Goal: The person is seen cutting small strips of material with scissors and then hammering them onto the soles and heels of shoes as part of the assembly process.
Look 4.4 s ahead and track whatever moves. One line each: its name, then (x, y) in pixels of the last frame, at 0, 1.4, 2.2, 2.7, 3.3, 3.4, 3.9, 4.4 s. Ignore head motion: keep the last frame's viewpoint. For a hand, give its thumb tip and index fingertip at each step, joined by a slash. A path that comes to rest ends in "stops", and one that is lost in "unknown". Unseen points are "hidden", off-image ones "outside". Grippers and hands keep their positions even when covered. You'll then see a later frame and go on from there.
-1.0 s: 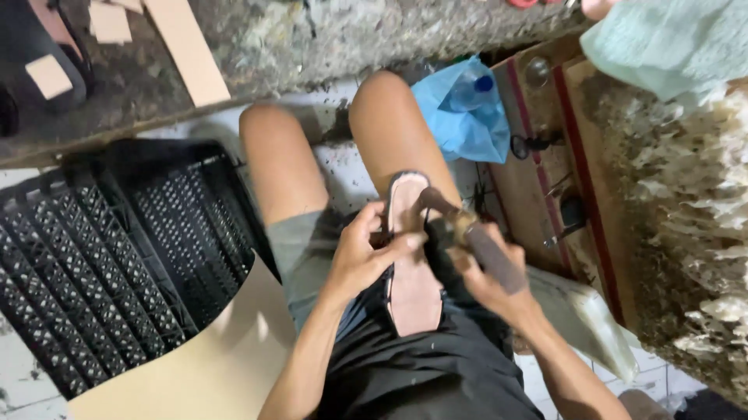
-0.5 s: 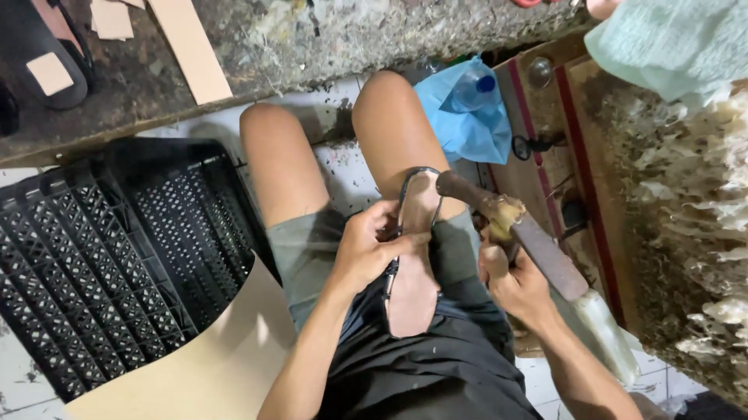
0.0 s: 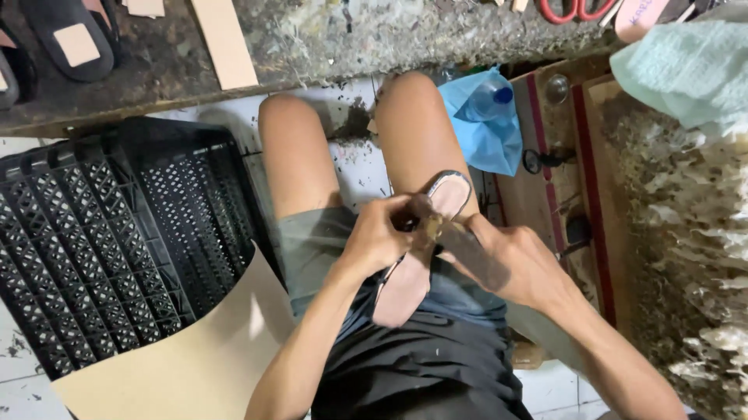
black sandal with pinkish-tan sole: (417, 252) (402, 230) (393, 234) (386, 234) (386, 239) (388, 236) (376, 232) (386, 231)
rusty cobbler's hammer: (439, 231) (519, 229) (476, 227) (573, 217) (545, 218) (585, 206) (525, 230) (564, 259)
left hand: (432, 234)/(429, 208) (396, 230)/(382, 214) (383, 249)/(369, 233) (375, 248)/(353, 227) (363, 249)/(346, 229) (368, 249)/(349, 229) (360, 249)/(342, 235) (364, 247)/(354, 235)
right hand: (462, 256)/(469, 245) (504, 254)/(490, 286) (474, 258)/(476, 254) (518, 248)/(513, 261) (543, 230)/(528, 252) (564, 224)/(538, 240) (520, 245)/(503, 276) (540, 265)/(517, 276)

